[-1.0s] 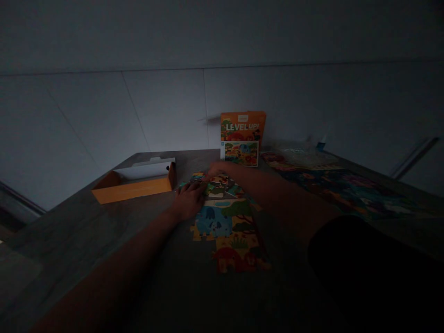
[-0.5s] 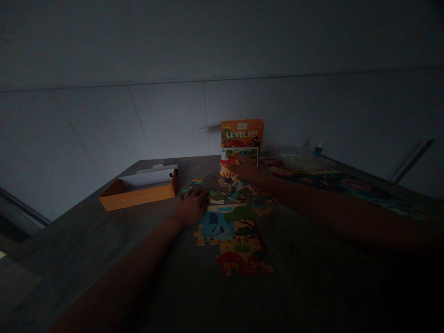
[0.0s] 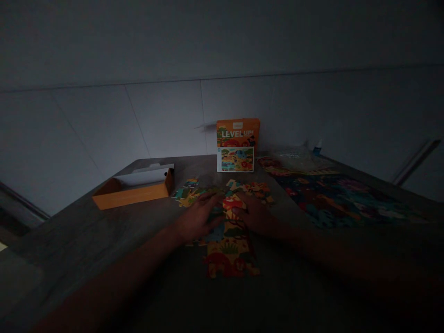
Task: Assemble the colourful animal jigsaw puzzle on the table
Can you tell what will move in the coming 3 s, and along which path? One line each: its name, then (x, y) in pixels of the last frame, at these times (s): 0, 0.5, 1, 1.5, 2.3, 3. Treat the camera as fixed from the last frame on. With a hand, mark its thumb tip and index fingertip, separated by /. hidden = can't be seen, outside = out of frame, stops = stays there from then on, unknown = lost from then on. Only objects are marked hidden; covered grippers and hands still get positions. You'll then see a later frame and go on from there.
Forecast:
red and yellow puzzle piece: (233, 205) (227, 205) (219, 206) (221, 209) (227, 215) (225, 214)
left hand: (224, 217)/(226, 200) (218, 204)/(216, 209) (209, 199)/(208, 207) (207, 198)/(206, 206) (217, 212)/(216, 217) (211, 209)/(211, 216)
right hand: (233, 207)/(229, 198) (234, 205)/(234, 199) (235, 206)/(234, 206) (234, 210)/(235, 210) (231, 213)/(241, 218) (237, 209)/(248, 214)

